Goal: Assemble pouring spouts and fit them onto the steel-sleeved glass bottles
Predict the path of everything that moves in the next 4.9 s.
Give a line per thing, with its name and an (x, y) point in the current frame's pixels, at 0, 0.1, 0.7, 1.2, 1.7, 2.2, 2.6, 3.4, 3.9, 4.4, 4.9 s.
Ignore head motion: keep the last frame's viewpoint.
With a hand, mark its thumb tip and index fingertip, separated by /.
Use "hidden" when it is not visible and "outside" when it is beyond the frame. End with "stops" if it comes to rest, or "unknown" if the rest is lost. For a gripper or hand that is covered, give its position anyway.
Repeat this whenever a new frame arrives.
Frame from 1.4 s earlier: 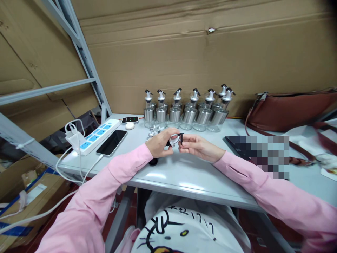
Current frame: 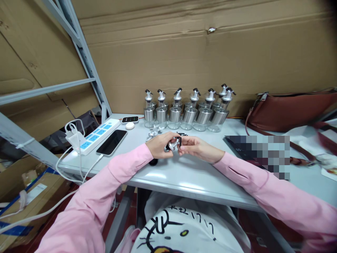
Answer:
left hand: (171, 151)/(181, 139) (171, 151)/(180, 139) (172, 153)/(178, 142) (173, 154)/(174, 146) (172, 154)/(173, 147) (171, 154)/(173, 147) (171, 153)/(174, 147) (172, 152)/(175, 145) (172, 152)/(176, 145) (173, 153)/(175, 145) (174, 151)/(180, 139)

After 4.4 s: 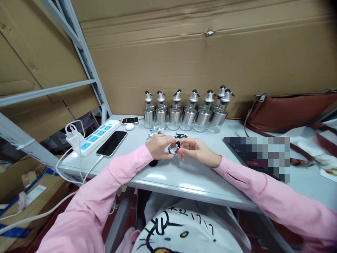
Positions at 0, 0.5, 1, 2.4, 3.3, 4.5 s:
silver pouring spout with black lever and stopper: (174, 148) (174, 147) (177, 142) (211, 82) (260, 17) (195, 125)
steel-sleeved glass bottle: hidden hidden hidden hidden (218, 61) (180, 145)
left hand: (172, 154)/(174, 146) (173, 152)/(180, 140) (173, 147)/(179, 138) (173, 146)/(178, 141) (173, 146)/(176, 142) (181, 155)/(174, 140)
right hand: (177, 151)/(173, 148) (176, 151)/(176, 146) (181, 141)/(180, 141) (205, 90)/(210, 88) (237, 29)/(238, 29) (181, 127)/(186, 128)

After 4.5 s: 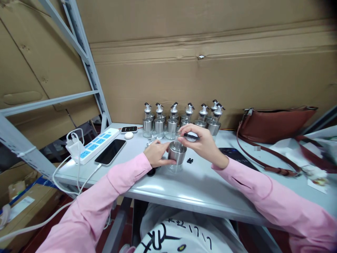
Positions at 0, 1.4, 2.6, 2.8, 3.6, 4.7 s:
silver pouring spout with black lever and stopper: (191, 136) (184, 123) (180, 132) (179, 131) (181, 129) (205, 110)
steel-sleeved glass bottle: (177, 155) (177, 155) (176, 155) (176, 155) (177, 155) (198, 133)
left hand: (178, 164)/(172, 149) (176, 161)/(176, 142) (177, 161)/(176, 143) (177, 162)/(176, 143) (177, 161)/(176, 142) (174, 159)/(178, 144)
right hand: (178, 138)/(183, 139) (178, 117)/(182, 113) (174, 119)/(170, 125) (173, 120)/(170, 125) (172, 137)/(172, 126) (196, 118)/(207, 119)

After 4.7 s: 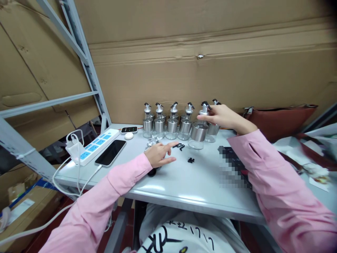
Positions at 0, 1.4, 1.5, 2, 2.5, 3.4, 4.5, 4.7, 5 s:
silver spout body: hidden hidden hidden hidden hidden (156, 139) (168, 144) stops
left hand: (175, 159)/(178, 144) (175, 159)/(178, 145) (174, 159)/(178, 145) (174, 159)/(178, 145) (175, 158)/(177, 147) (150, 144)/(157, 141) (166, 145)/(171, 138) (168, 145)/(169, 135) (170, 147)/(170, 137)
right hand: (196, 117)/(208, 118) (199, 120)/(205, 120) (198, 119)/(204, 118) (198, 117)/(203, 115) (199, 116)/(203, 114) (205, 109)/(209, 102) (174, 147)/(176, 146) (171, 149)/(175, 148) (174, 143)/(177, 145)

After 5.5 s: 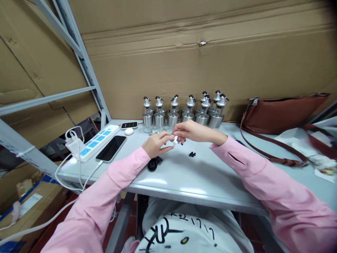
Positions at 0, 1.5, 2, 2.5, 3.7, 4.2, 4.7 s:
small black spout cap: hidden hidden (219, 156) (201, 153) (177, 129) (176, 135) (176, 135)
right hand: (172, 134)/(175, 138) (191, 150)/(188, 149) (214, 143)/(212, 142) (206, 158)/(203, 155) (180, 129)/(175, 129) (179, 134)/(175, 135) (180, 134)/(176, 135)

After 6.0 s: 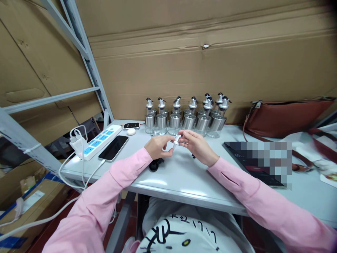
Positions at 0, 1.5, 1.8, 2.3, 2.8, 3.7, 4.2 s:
silver spout body: (177, 140) (181, 139) (182, 138) (183, 138) (184, 139) (182, 143) (188, 141)
small black spout cap: hidden (185, 132) (187, 131) (187, 131) (187, 130) (185, 143) hidden
black ribbed stopper: (160, 161) (160, 161) (160, 161) (161, 161) (170, 151) (172, 145) (176, 142)
left hand: (171, 149)/(175, 143) (152, 132)/(152, 132) (163, 143)/(158, 144) (169, 161)/(163, 157) (168, 151)/(166, 149) (172, 148)/(167, 148) (172, 144)/(175, 140)
right hand: (182, 133)/(180, 133) (182, 134)/(180, 136) (182, 133)/(182, 136) (182, 133)/(183, 136) (184, 133)/(185, 135) (173, 149)/(175, 148) (176, 145)/(177, 139)

